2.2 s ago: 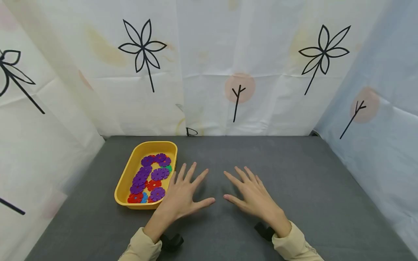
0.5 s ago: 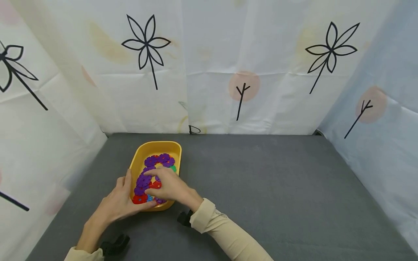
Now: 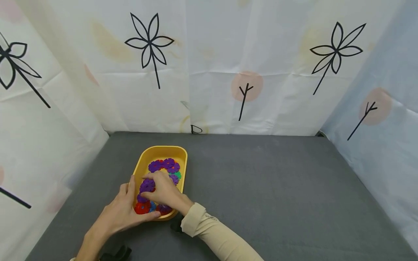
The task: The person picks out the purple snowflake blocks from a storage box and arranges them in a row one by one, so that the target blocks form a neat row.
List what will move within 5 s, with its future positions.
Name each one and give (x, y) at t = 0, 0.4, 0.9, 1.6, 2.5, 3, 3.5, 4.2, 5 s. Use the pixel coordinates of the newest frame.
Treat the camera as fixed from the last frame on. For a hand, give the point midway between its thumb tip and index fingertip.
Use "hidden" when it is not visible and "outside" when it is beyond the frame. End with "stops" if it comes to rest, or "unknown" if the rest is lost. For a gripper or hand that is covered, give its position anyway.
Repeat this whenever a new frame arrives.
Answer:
purple snowflake block: (148, 186) (148, 186) (148, 187) (149, 189) (146, 191) (145, 189) (154, 176) (189, 173) (213, 181)
right hand: (139, 187) (141, 189) (144, 190) (143, 194) (137, 194) (137, 191) (148, 177) (185, 174) (211, 183)

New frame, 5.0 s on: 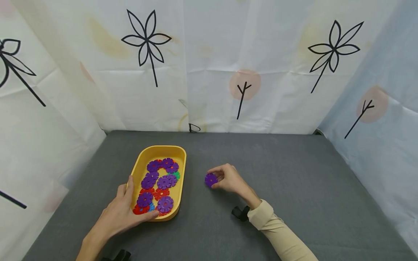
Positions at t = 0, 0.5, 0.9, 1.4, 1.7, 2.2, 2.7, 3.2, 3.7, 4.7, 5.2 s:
right hand: (209, 181) (210, 184) (205, 185) (204, 186) (198, 182) (165, 181) (136, 192) (136, 199) (137, 205) stops

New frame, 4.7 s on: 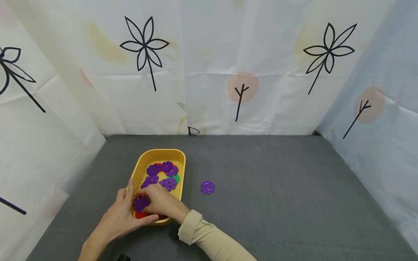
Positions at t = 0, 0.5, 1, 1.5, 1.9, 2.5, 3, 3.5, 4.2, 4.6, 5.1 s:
purple snowflake block: (141, 204) (141, 202) (141, 199) (143, 185) (154, 178) (199, 175) (218, 181) (222, 183) stops
right hand: (135, 206) (135, 206) (133, 202) (137, 186) (149, 179) (194, 176) (215, 182) (220, 185) (208, 181) (176, 184) (154, 198)

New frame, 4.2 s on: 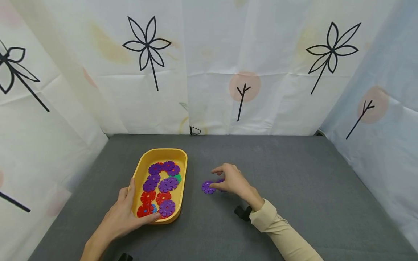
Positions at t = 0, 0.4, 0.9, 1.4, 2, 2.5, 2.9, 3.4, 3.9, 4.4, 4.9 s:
purple snowflake block: (167, 209) (167, 209) (167, 209) (167, 209) (158, 203) (156, 205) (156, 204) (155, 201) (155, 200) (153, 192) (178, 175)
right hand: (209, 181) (178, 184) (156, 197) (154, 208) (152, 207) (153, 208) (153, 208) (151, 207) (149, 205) (147, 195) (173, 177)

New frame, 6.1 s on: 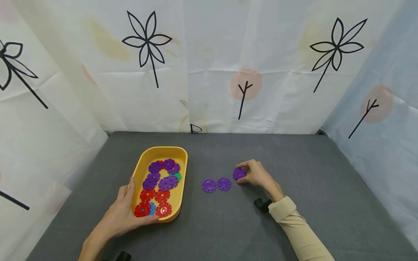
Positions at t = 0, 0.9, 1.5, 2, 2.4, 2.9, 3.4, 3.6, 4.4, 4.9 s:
purple snowflake block: (240, 174) (237, 182) stops
purple snowflake block: (166, 183) (166, 183) (166, 183) (166, 183) (166, 183) (163, 183) (163, 185) (162, 184) (160, 180) (161, 176)
right hand: (236, 176) (230, 181) (191, 173) (157, 182) (153, 182) (158, 187) (159, 188) (158, 188) (154, 185) (155, 177)

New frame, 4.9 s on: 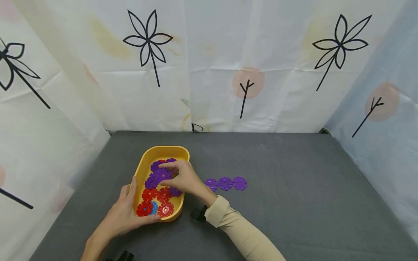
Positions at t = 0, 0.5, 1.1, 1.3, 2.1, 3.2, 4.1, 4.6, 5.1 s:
purple snowflake block: (163, 175) (185, 180) (234, 178) (250, 176) (252, 181) stops
right hand: (157, 176) (179, 182) (231, 179) (245, 178) (246, 182) (154, 181) (144, 191) stops

